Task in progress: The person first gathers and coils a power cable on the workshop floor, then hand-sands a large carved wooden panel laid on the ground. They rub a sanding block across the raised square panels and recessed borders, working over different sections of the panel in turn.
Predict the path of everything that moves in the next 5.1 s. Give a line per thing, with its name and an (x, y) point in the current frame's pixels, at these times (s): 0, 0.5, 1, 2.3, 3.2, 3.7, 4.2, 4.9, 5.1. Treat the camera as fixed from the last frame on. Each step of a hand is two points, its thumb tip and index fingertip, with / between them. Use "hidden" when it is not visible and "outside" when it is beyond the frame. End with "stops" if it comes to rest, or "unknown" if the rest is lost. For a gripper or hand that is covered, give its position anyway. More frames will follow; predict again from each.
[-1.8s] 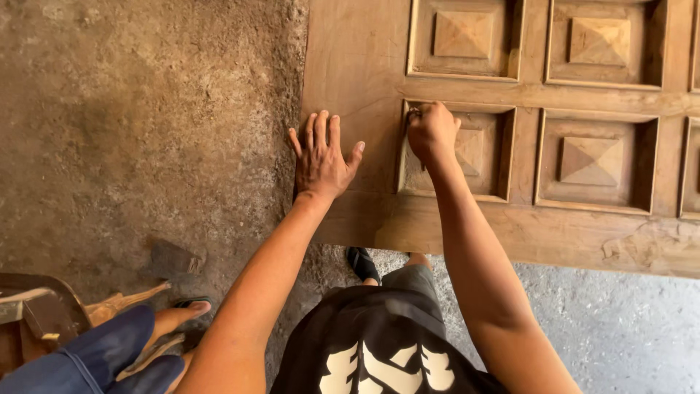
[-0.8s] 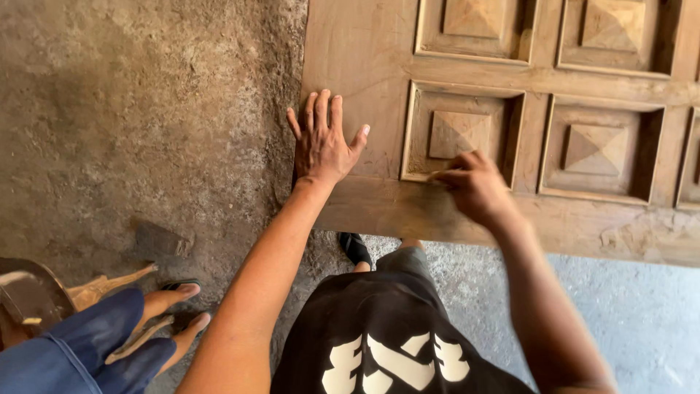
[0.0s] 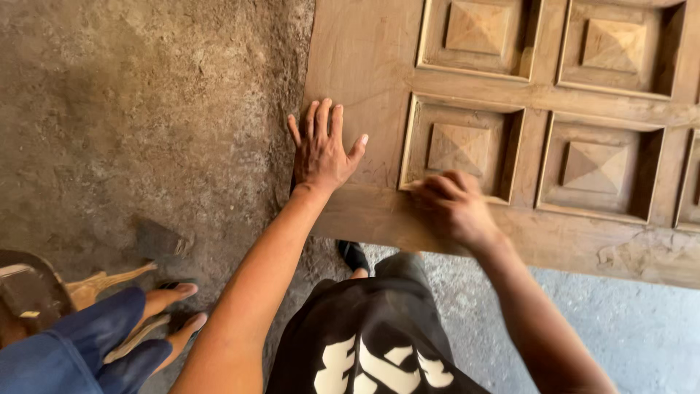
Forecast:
folded reddish-brown sandpaper: (415, 187) (410, 189) (394, 186) (428, 67) (530, 221) (585, 264) (571, 197) hidden hidden
left hand: (364, 133)/(336, 103) (363, 136)/(336, 106) (362, 135)/(335, 105) (353, 140)/(331, 111) (352, 132)/(335, 115) (364, 222)/(357, 205) (450, 201)/(442, 183) (482, 172)/(440, 151) (481, 171)/(440, 150)
right hand: (429, 211)/(417, 195) (421, 207)/(415, 190) (399, 183)/(394, 168) (418, 58)/(416, 58) (531, 226)/(532, 221) (590, 272)/(593, 266) (576, 197)/(573, 189) (551, 168)/(529, 150) (544, 177)/(524, 154)

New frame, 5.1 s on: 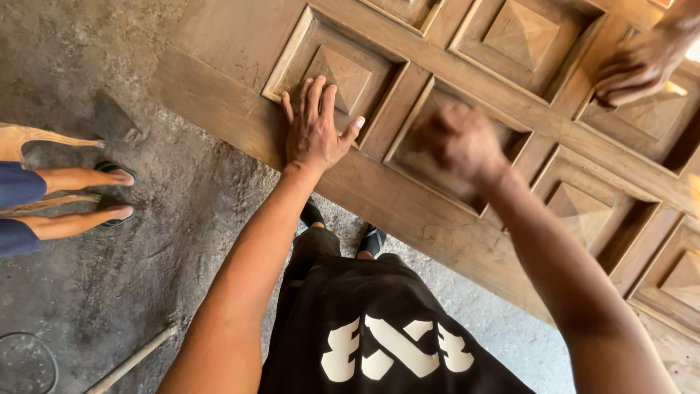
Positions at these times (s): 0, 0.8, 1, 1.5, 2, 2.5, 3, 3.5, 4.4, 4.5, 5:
folded reddish-brown sandpaper: hidden hidden hidden (440, 97) (405, 141) (403, 158) (437, 174) (426, 171) (404, 165) (390, 159) hidden
left hand: (363, 117)/(333, 82) (366, 114)/(334, 80) (367, 112)/(334, 77) (367, 114)/(334, 78) (368, 111)/(335, 75) (364, 114)/(332, 78) (365, 116)/(332, 80) (363, 115)/(332, 80) (408, 174)/(410, 160) (394, 141)/(396, 140) (394, 122)/(393, 115)
right hand: (428, 152)/(418, 121) (436, 126)/(420, 106) (419, 145)/(421, 132) (430, 93)/(440, 104) (401, 146)/(411, 144) (410, 162)/(427, 163) (417, 169)/(428, 156) (416, 134)/(430, 136) (386, 220)/(415, 175) (388, 214)/(394, 183) (442, 178)/(458, 163)

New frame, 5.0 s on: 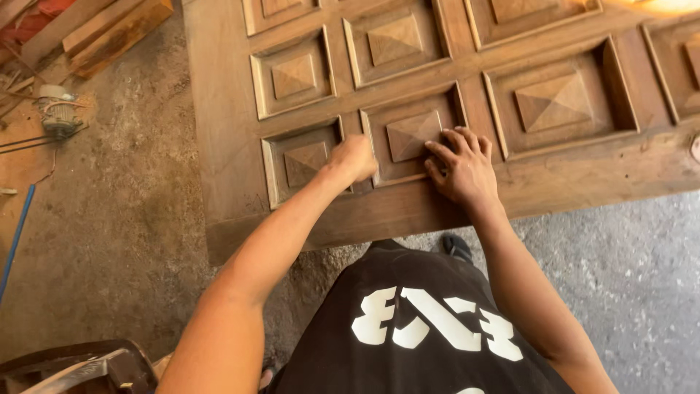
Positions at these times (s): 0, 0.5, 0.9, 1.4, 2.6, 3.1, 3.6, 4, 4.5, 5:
folded reddish-brown sandpaper: hidden hidden hidden hidden (370, 224) (340, 241) (336, 245) (310, 242) (311, 224) (282, 191)
left hand: (368, 159)/(365, 155) (371, 160)/(369, 151) (374, 156)/(375, 151) (369, 164)/(370, 161) (360, 223)/(355, 211) (330, 245)/(323, 241) (312, 252)/(307, 237) (294, 254)/(312, 239) (298, 219)/(316, 204) (291, 209)/(289, 187)
right hand: (427, 164)/(429, 145) (428, 164)/(433, 141) (429, 167)/(434, 144) (433, 165)/(438, 143) (378, 231)/(374, 209) (354, 245)/(360, 232) (342, 256)/(356, 241) (316, 245)/(321, 209) (314, 233)/(312, 185) (354, 173)/(371, 142)

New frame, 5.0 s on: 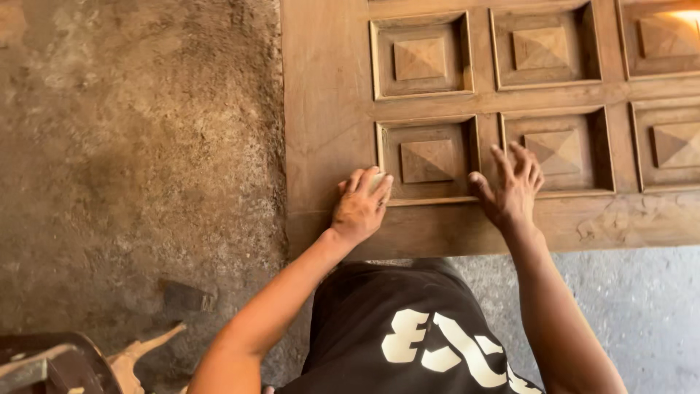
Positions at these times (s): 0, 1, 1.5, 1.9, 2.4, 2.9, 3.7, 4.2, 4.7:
folded reddish-brown sandpaper: (375, 182) hidden hidden hidden (373, 87) (365, 109) (371, 60) hidden hidden
left hand: (381, 202)/(386, 179) (356, 124)/(361, 106) (362, 104)/(368, 84) (367, 118)/(370, 96) (377, 103)/(369, 87) (375, 110)/(375, 90) (377, 87)/(372, 65) (372, 103)/(373, 83) (372, 81)/(372, 75)

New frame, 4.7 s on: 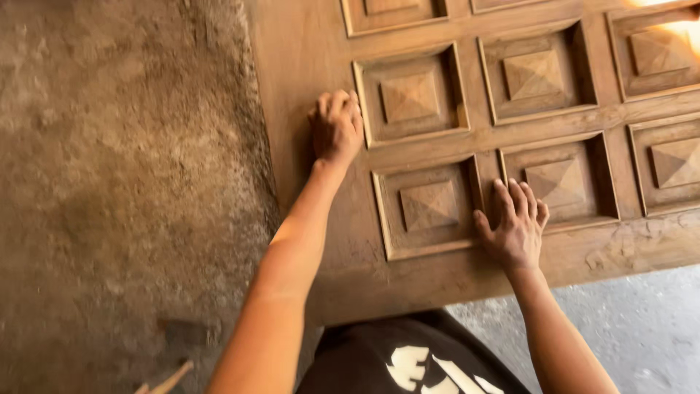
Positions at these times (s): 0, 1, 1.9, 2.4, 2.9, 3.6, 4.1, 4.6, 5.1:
folded reddish-brown sandpaper: hidden hidden (335, 269) (389, 337) (413, 303) (478, 128) (387, 156) (392, 152) (397, 147)
left hand: (359, 116)/(359, 109) (354, 109)/(358, 99) (338, 277)/(339, 265) (378, 327)/(379, 320) (402, 290)/(403, 292) (345, 218)/(320, 202) (337, 215)/(302, 205) (342, 213)/(305, 205) (342, 212)/(303, 206)
right hand: (478, 210)/(500, 179) (476, 210)/(499, 180) (469, 205)/(493, 174) (464, 197)/(478, 177) (460, 262)/(453, 250) (473, 140)/(467, 126) (421, 167)/(395, 153) (394, 161)/(381, 151) (387, 160)/(380, 148)

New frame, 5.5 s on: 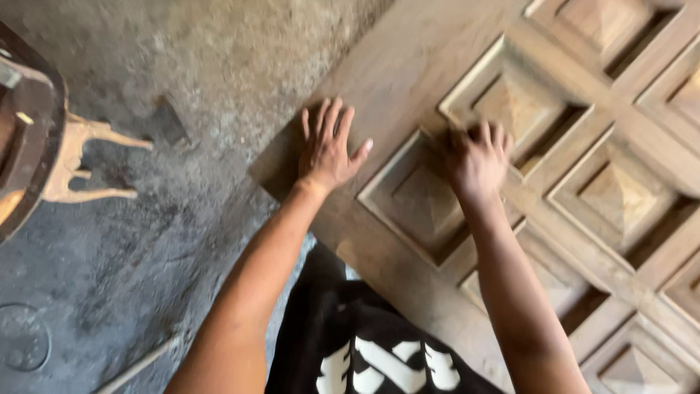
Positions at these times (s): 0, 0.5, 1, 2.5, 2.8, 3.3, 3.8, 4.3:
folded reddish-brown sandpaper: (448, 125) (431, 107) hidden hidden (534, 191) hidden hidden hidden
left hand: (370, 144)/(349, 109) (366, 141)/(347, 107) (368, 142)/(350, 108) (362, 141)/(346, 109) (363, 137)/(347, 104) (364, 133)/(352, 106) (279, 217)/(273, 194) (278, 224)/(275, 200)
right hand: (447, 137)/(450, 126) (442, 134)/(439, 117) (450, 159)/(448, 134) (556, 166)/(568, 133) (527, 217)/(527, 198) outside/(562, 373) (452, 339)/(456, 313) (368, 311)/(376, 288)

